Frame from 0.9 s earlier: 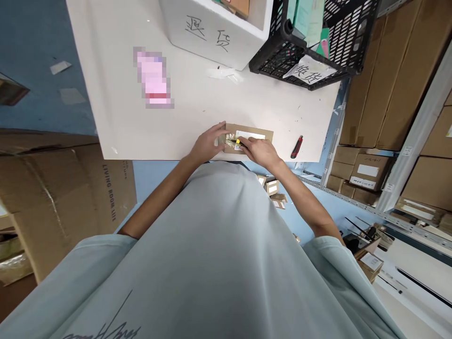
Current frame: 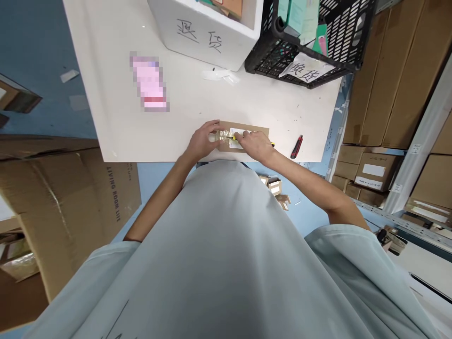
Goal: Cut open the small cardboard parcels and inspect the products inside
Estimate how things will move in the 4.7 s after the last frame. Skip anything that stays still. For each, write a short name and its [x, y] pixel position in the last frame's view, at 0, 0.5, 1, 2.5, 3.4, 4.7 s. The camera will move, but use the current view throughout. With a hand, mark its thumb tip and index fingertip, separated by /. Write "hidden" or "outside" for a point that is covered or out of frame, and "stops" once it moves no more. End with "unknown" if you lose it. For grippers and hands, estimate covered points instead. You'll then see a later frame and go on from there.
small cardboard parcel: [243, 137] [241, 138] [240, 138] [251, 142] stops
yellow and black utility knife: [239, 138] [275, 144] [273, 145] [270, 144] [243, 156] [276, 152]
left hand: [228, 141]/[224, 130] [226, 140]/[222, 129] [222, 140]/[220, 131] [235, 130]/[232, 124] [241, 136]/[238, 129] [268, 144]/[270, 142]
right hand: [244, 140]/[237, 137] [277, 147]/[272, 142] [273, 147]/[268, 143] [265, 145]/[267, 141] [240, 158]/[245, 146] [275, 153]/[274, 144]

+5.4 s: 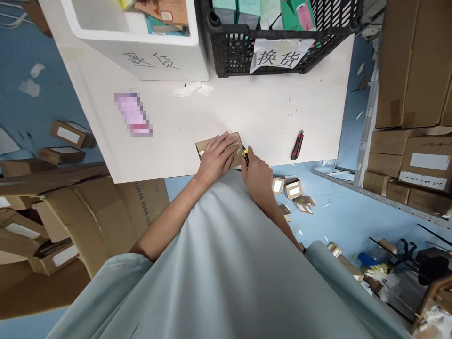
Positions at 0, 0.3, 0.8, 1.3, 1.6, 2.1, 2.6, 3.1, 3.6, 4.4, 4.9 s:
small cardboard parcel: [220, 151] [222, 153] [221, 151] [221, 152] [222, 153] [222, 153] [223, 155] [223, 155] [216, 156] [193, 160] [228, 145]
yellow and black utility knife: [246, 158] [249, 166] [250, 171] [248, 162] [249, 166] [251, 171] [250, 173] [249, 167] [275, 158] [271, 143] [271, 143]
green and pink product box: hidden hidden hidden hidden hidden hidden hidden hidden hidden [188, 167] [222, 157]
left hand: [238, 153]/[242, 147] [237, 155]/[242, 149] [235, 153]/[241, 147] [236, 154]/[241, 147] [237, 155]/[242, 148] [237, 156]/[242, 147] [237, 156]/[243, 149] [237, 157]/[243, 150] [226, 160]/[228, 145] [163, 174]/[164, 160] [198, 145]/[203, 142]
right hand: [245, 160]/[247, 148] [247, 171]/[251, 158] [248, 176]/[253, 164] [246, 165]/[252, 153] [247, 170]/[253, 157] [249, 174]/[254, 161] [249, 176]/[254, 164] [248, 171]/[254, 158] [270, 159]/[274, 156] [223, 141]/[221, 150] [256, 146]/[252, 144]

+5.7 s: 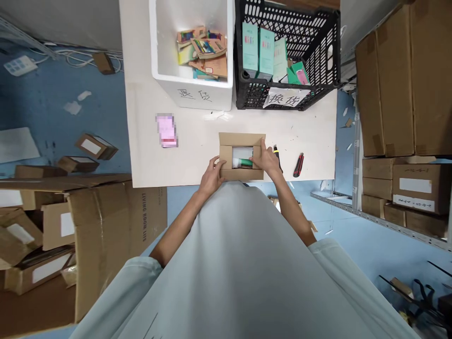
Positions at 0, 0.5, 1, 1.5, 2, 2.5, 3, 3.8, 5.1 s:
small cardboard parcel: [242, 157] [241, 160] [240, 162] [239, 161] [239, 160] [239, 161] [240, 160] [239, 159] [235, 168]
green and pink product box: [244, 163] [251, 162] [251, 162] [251, 162] [251, 162] [251, 162] [251, 162] [247, 157] [257, 129]
clear plastic cushioning wrap: [242, 154] [238, 157] [238, 157] [238, 157] [244, 158] [245, 152] [245, 121] [231, 119] [231, 119]
left hand: [224, 178]/[226, 162] [225, 178]/[229, 165] [227, 172]/[221, 160] [229, 167]/[229, 154] [235, 159]/[238, 158] [238, 151]/[242, 149] [240, 126]/[245, 113] [237, 159]/[242, 154] [241, 127]/[235, 123]
right hand: [249, 157]/[263, 137] [264, 158]/[267, 146] [267, 156]/[269, 158] [250, 176]/[251, 147] [250, 174]/[250, 143] [248, 175]/[252, 144] [250, 175]/[253, 143] [249, 173]/[257, 141] [247, 155]/[262, 132]

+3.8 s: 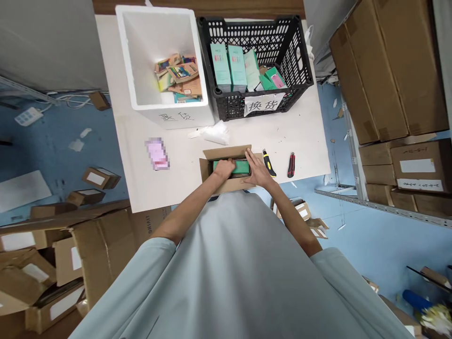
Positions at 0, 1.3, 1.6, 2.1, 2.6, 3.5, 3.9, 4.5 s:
green and pink product box: [234, 167] [222, 145] [204, 158] [192, 142] [202, 142] [182, 141] [187, 140] [206, 137]
left hand: [228, 170]/[232, 163] [213, 143]/[210, 139] [200, 151]/[224, 150] [204, 141]/[207, 135] [215, 142]/[205, 129] [196, 138]/[205, 137] [207, 139]/[202, 133] [199, 137]/[206, 132]
right hand: [241, 181]/[243, 149] [228, 167]/[241, 142] [232, 174]/[224, 158] [227, 166]/[235, 148] [215, 169]/[225, 151] [222, 159]/[224, 148] [218, 163]/[224, 146] [225, 161]/[231, 144]

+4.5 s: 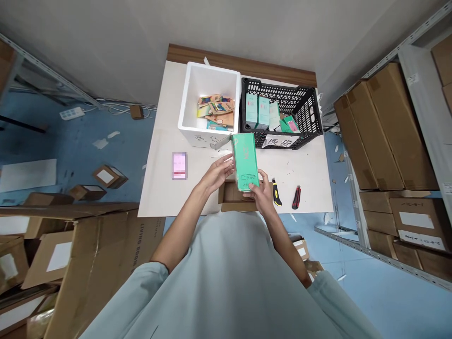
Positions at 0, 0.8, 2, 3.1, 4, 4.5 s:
green and pink product box: [245, 162] [241, 165] [246, 177] [289, 109] [292, 119] [292, 119]
left hand: [234, 160]/[235, 156] [244, 168]/[239, 160] [235, 147]/[238, 150] [292, 131]/[289, 116] [221, 169]/[219, 159] [228, 167]/[232, 166]
right hand: [248, 183]/[254, 169] [242, 184]/[250, 170] [255, 194]/[250, 190] [299, 122]/[297, 116] [269, 187]/[272, 184] [268, 197]/[273, 195]

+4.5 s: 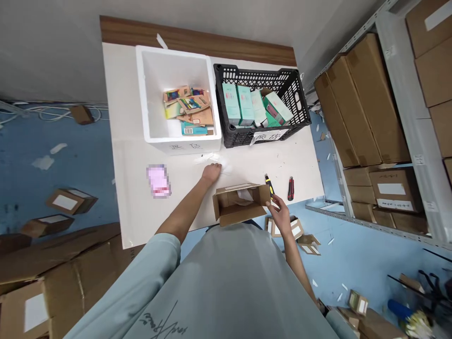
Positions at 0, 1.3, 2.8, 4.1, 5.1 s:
small cardboard parcel: [239, 202] [239, 203] [241, 203] [241, 201] [282, 232]
clear plastic cushioning wrap: [223, 166] [239, 199] [239, 197] [244, 197] [286, 228]
left hand: [217, 172]/[221, 169] [215, 170]/[212, 158] [216, 171]/[217, 171] [203, 206]/[201, 202] [263, 219]/[265, 214]
right hand: [268, 201]/[271, 195] [267, 193]/[267, 191] [272, 200]/[271, 196] [274, 193]/[269, 195] [309, 253]/[300, 239]

